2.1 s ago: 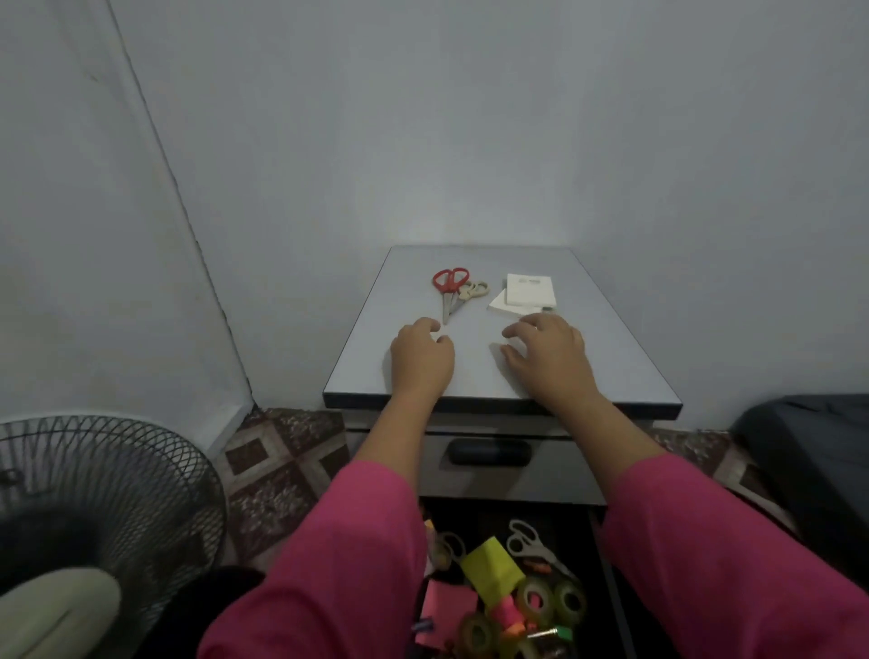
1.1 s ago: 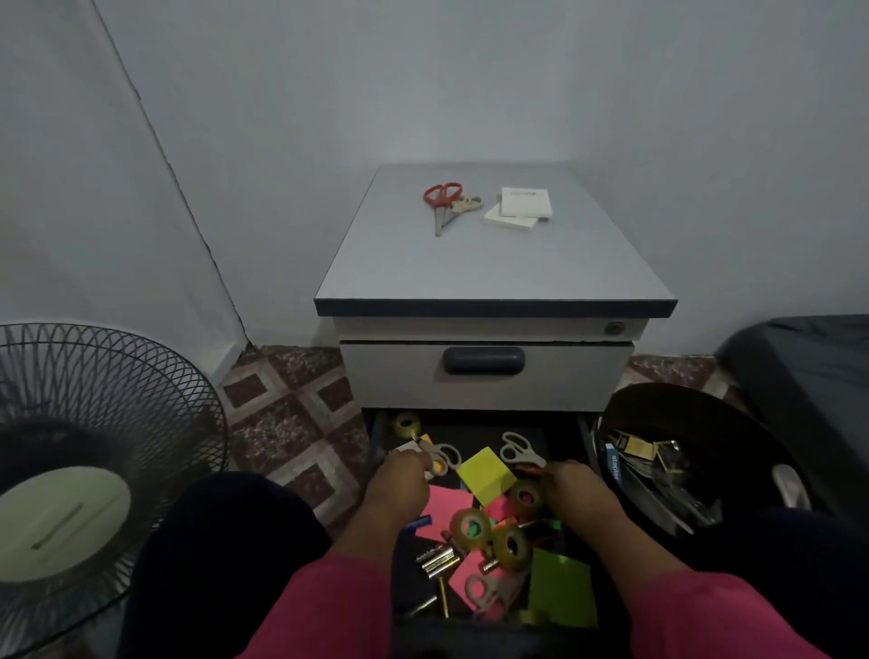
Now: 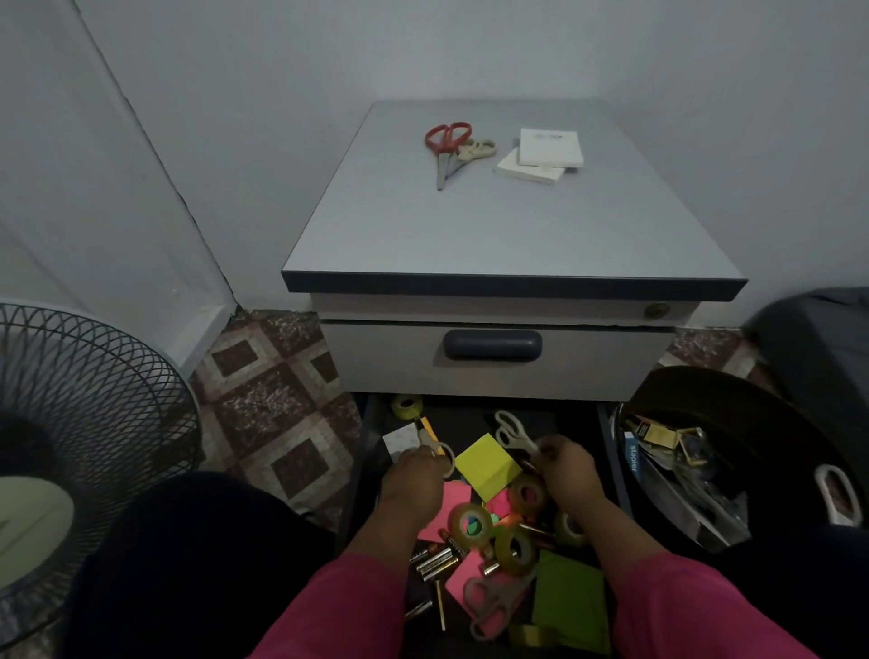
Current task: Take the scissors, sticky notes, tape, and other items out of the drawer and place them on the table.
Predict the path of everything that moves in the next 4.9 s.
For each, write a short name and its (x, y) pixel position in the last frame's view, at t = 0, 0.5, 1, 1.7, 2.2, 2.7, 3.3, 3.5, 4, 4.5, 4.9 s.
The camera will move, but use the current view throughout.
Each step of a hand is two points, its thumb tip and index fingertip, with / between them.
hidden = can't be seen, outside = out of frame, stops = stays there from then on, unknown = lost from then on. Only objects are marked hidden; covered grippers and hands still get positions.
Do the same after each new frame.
white-handled scissors: (519, 436) (514, 458) (474, 474) (466, 470) (469, 488) (465, 484) (463, 487) (465, 478) (462, 468) (452, 401) (409, 205)
cream-handled scissors: (436, 452) (423, 449) (426, 447) (451, 461) (455, 467) (459, 473) (456, 468) (455, 467) (456, 458) (439, 384) (392, 199)
yellowish tape roll: (528, 495) (528, 495) (528, 494) (527, 493) (530, 495) (528, 494) (533, 497) (531, 495) (526, 466) (551, 362) (492, 215)
yellowish tape roll: (570, 529) (570, 529) hidden hidden hidden hidden hidden hidden hidden (598, 392) (529, 216)
left hand: (431, 473)/(443, 462) (424, 479)/(427, 471) (434, 467)/(436, 462) (452, 502)/(474, 457) (458, 460)/(449, 448) (432, 482)/(447, 470) (433, 499)/(453, 483) (446, 499)/(457, 477) (452, 481)/(448, 487) (421, 443)/(431, 431) (397, 242)/(395, 242)
right hand: (540, 458)/(539, 452) (522, 491)/(526, 486) (516, 511)/(502, 498) (525, 494)/(536, 483) (535, 503)/(543, 483) (541, 499)/(541, 486) (537, 519)/(536, 508) (530, 509)/(535, 508) (521, 483)/(519, 469) (557, 393)/(545, 368) (517, 237)/(496, 217)

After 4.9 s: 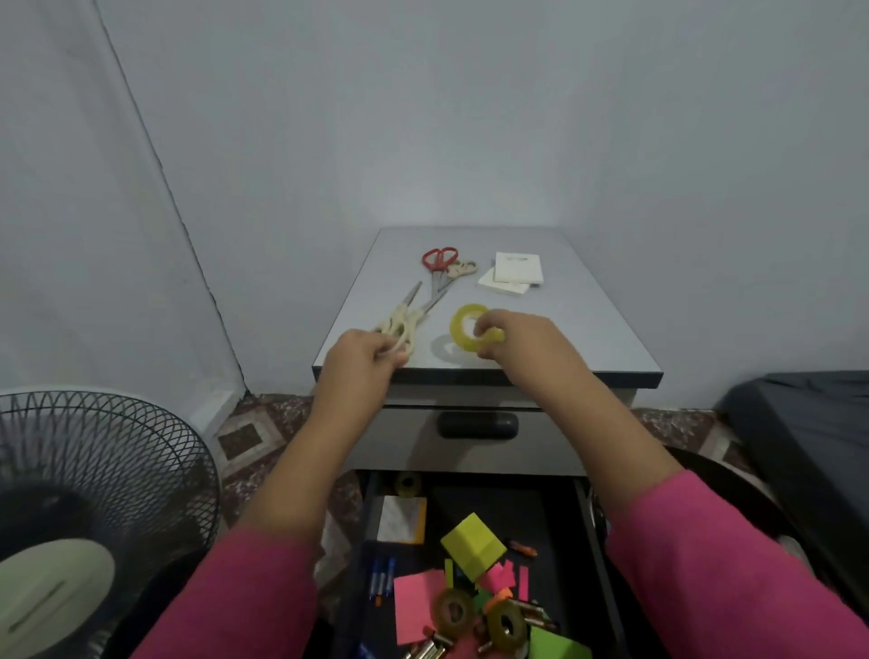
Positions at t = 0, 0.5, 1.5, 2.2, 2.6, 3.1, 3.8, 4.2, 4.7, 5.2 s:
white-handled scissors: (411, 321) (413, 275) (426, 280) (432, 281) (431, 280) (431, 267) (451, 273) stops
cream-handled scissors: (399, 315) (403, 272) (413, 269) (419, 263) (418, 263) (423, 262) (417, 266) stops
yellowish tape roll: (471, 327) (436, 311) (435, 313) (434, 313) (435, 313) (434, 313) (433, 314) (434, 310) (390, 305) (391, 302)
yellowish tape roll: (492, 336) (455, 320) (458, 320) (457, 320) (457, 320) (457, 319) (455, 320) (463, 310) (424, 315) (422, 308)
left hand: (403, 347)/(401, 345) (410, 288)/(408, 291) (402, 269)/(405, 264) (409, 265)/(416, 273) (406, 279)/(412, 280) (404, 268)/(411, 273) (426, 254)/(430, 267) (446, 307)/(443, 288) (388, 304)/(390, 295) (386, 312)/(388, 293)
right hand: (490, 343)/(475, 328) (443, 311)/(443, 302) (452, 302)/(446, 294) (450, 300)/(444, 292) (450, 300)/(444, 292) (451, 299)/(445, 293) (455, 307)/(443, 291) (457, 306)/(464, 280) (425, 311)/(423, 305) (439, 315)/(433, 300)

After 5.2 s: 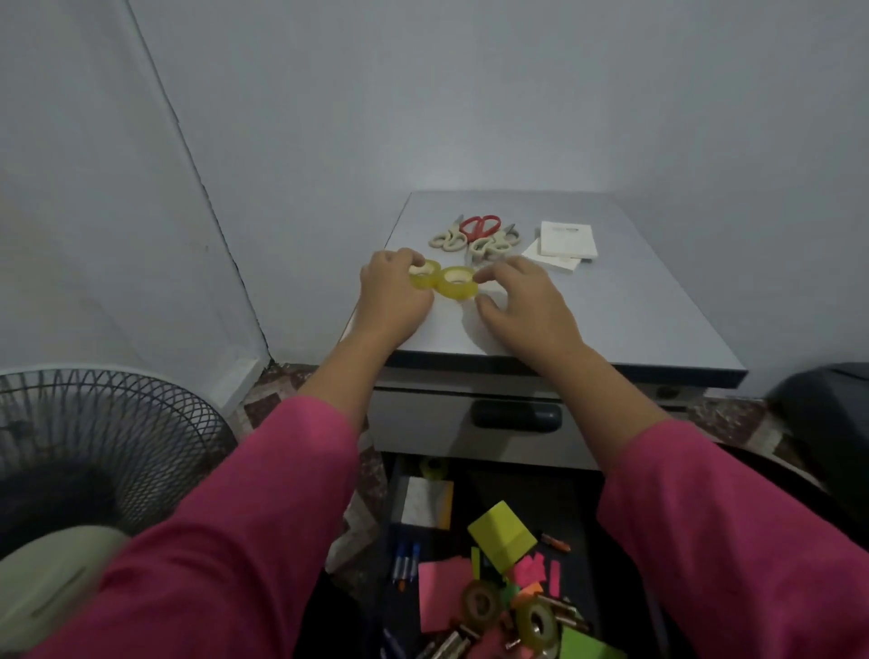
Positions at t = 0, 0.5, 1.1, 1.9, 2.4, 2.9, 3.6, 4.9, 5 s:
yellowish tape roll: (433, 467) (434, 468) (435, 469) (477, 504) (478, 509) (478, 499) (482, 533) hidden hidden
yellowish tape roll: (481, 603) (481, 603) (481, 603) (481, 603) (482, 609) (483, 584) (485, 578) (444, 309) (450, 307)
yellow sticky note pad: (502, 535) (502, 535) (502, 535) (517, 541) (536, 572) outside outside (589, 320) (590, 300)
green sticky note pad: (589, 645) (589, 645) (589, 645) (589, 645) (589, 645) outside outside (555, 345) (554, 322)
orange note pad with white backing: (428, 503) (428, 503) (428, 503) (475, 548) (462, 531) stops
left hand: (420, 287)/(423, 265) (459, 439)/(465, 442) (444, 513)/(447, 465) (460, 546)/(483, 511) (474, 611)/(480, 583) (470, 566)/(477, 500) (475, 564)/(477, 527) (434, 297)/(415, 295) (441, 293)/(423, 288)
right hand: (482, 293)/(475, 276) (523, 472)/(517, 463) (525, 553)/(529, 511) (539, 541)/(534, 520) (568, 571)/(559, 565) (587, 619)/(578, 593) (586, 644)/(583, 595) (616, 320)/(611, 319) (616, 298)/(614, 297)

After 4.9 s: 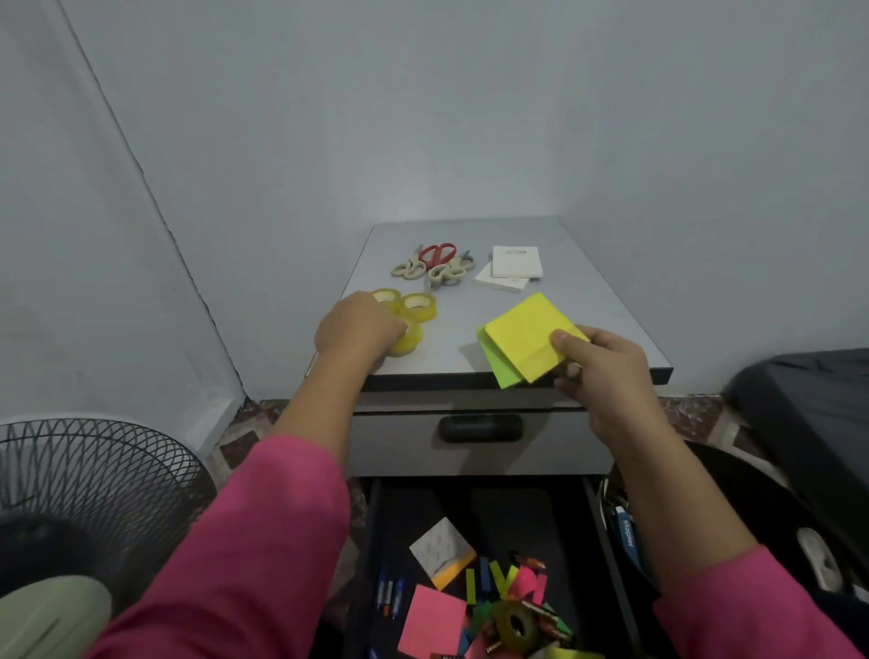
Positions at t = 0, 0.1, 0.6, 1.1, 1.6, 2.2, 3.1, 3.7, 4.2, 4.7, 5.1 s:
yellowish tape roll: hidden hidden hidden (407, 333) (377, 320) (374, 320) (367, 320) (377, 315) stops
yellowish tape roll: (405, 336) (410, 333) (410, 303) (411, 296) (412, 330) stops
yellowish tape roll: outside outside outside outside outside outside outside outside outside (485, 632) (454, 581)
yellow sticky note pad: (535, 336) (534, 317) (525, 240) (509, 261) stops
green sticky note pad: (504, 360) (502, 340) (501, 257) (506, 272) (517, 273) stops
left hand: (394, 325)/(377, 324) (400, 321)/(384, 317) (400, 296)/(394, 300) (392, 288)/(399, 274) (355, 309)/(353, 311) (411, 292)/(400, 283) (448, 311)/(442, 301) (465, 601)/(477, 595) outside (488, 627)/(479, 610) (440, 583)/(425, 584)
right hand: (554, 334)/(551, 333) (554, 315)/(552, 313) (546, 245)/(550, 236) (539, 253)/(544, 257) (538, 278)/(537, 273) (535, 279)/(532, 276) (527, 299)/(523, 293) (527, 572)/(526, 582) (572, 640)/(569, 618) (569, 647)/(568, 626) (563, 635)/(560, 622)

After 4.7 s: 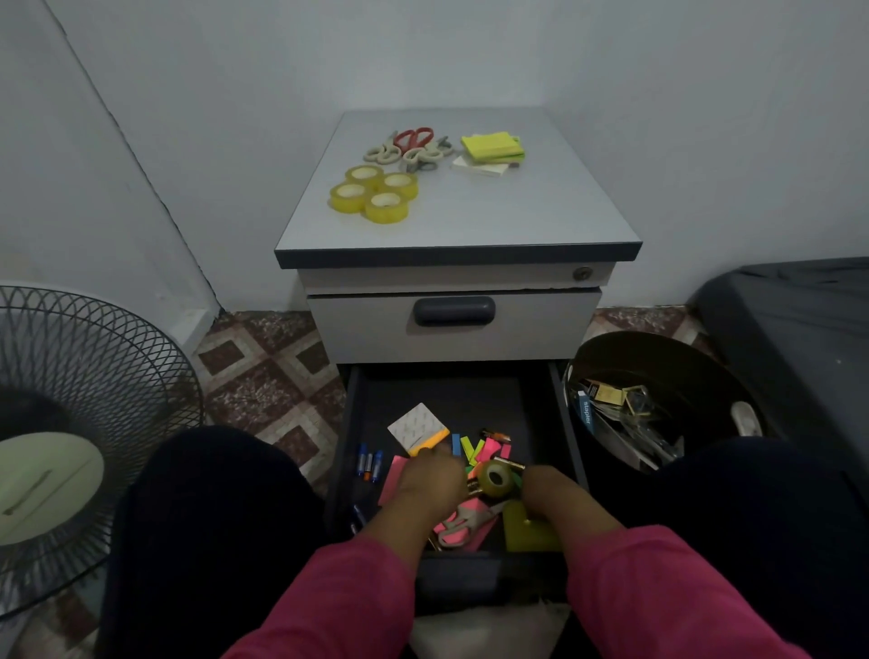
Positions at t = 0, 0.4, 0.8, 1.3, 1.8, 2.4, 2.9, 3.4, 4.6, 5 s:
yellowish tape roll: (496, 478) (496, 478) (496, 478) (496, 478) (496, 478) (487, 459) (468, 471) (467, 474) (414, 233) (386, 197)
yellowish tape roll: (454, 485) (427, 449) (454, 445) (454, 445) (454, 445) (454, 445) (453, 443) (449, 449) (364, 241) hidden
pink sticky note pad: (395, 480) (395, 480) (419, 483) (415, 474) (476, 491) (505, 516) (502, 519) (501, 519) (512, 286) (521, 162)
pink sticky note pad: (468, 524) (468, 524) (468, 524) (463, 511) (522, 526) (534, 536) (532, 537) (532, 536) (498, 326) (500, 191)
grey-white scissors: (468, 520) (468, 520) (468, 520) (456, 499) (442, 501) stops
left hand: (456, 482)/(449, 470) (415, 451)/(401, 454) (390, 473)/(383, 461) (387, 458)/(383, 454) (446, 474)/(464, 474) (471, 484)/(483, 461) (452, 475)/(470, 455) (456, 480)/(467, 473) (399, 270)/(410, 253) (375, 216)/(388, 215)
right hand: (526, 496)/(527, 483) (521, 487)/(520, 479) (496, 501)/(494, 492) (488, 501)/(490, 494) (527, 478)/(525, 478) (529, 492)/(525, 477) (529, 503)/(524, 478) (524, 508)/(524, 485) (529, 310)/(523, 310) (532, 185)/(538, 190)

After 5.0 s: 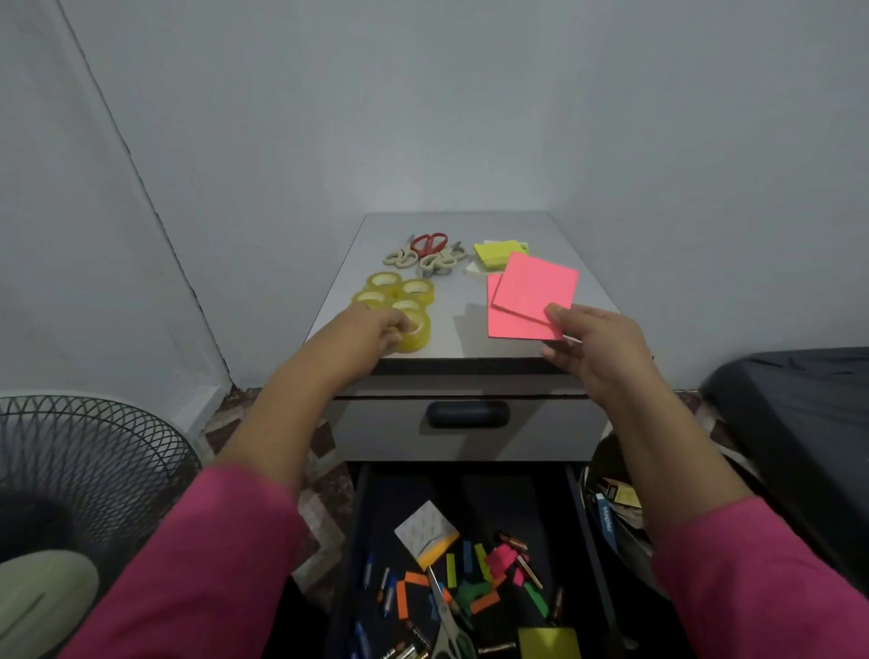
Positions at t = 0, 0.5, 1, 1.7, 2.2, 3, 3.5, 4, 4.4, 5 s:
yellowish tape roll: (409, 325) (396, 281) (397, 282) hidden hidden (388, 287) stops
yellowish tape roll: hidden hidden hidden hidden hidden (374, 323) (373, 320) (391, 331) stops
pink sticky note pad: (535, 288) (536, 239) (510, 241) stops
pink sticky note pad: (516, 317) (519, 259) (499, 256) stops
left hand: (395, 329)/(407, 326) (381, 283)/(388, 275) (382, 281)/(390, 276) (439, 289)/(434, 274) (418, 288)/(413, 275) (370, 283)/(376, 268) (366, 266)/(365, 263) (393, 323)/(395, 308) (383, 313)/(388, 307) (367, 322)/(375, 321)
right hand: (546, 308)/(551, 313) (538, 250)/(549, 250) (514, 236)/(528, 248) (439, 293)/(428, 278) (426, 291)/(412, 273) (413, 300)/(415, 276) (410, 302)/(414, 279) (417, 303)/(419, 295) (413, 301)/(413, 292) (458, 324)/(457, 326)

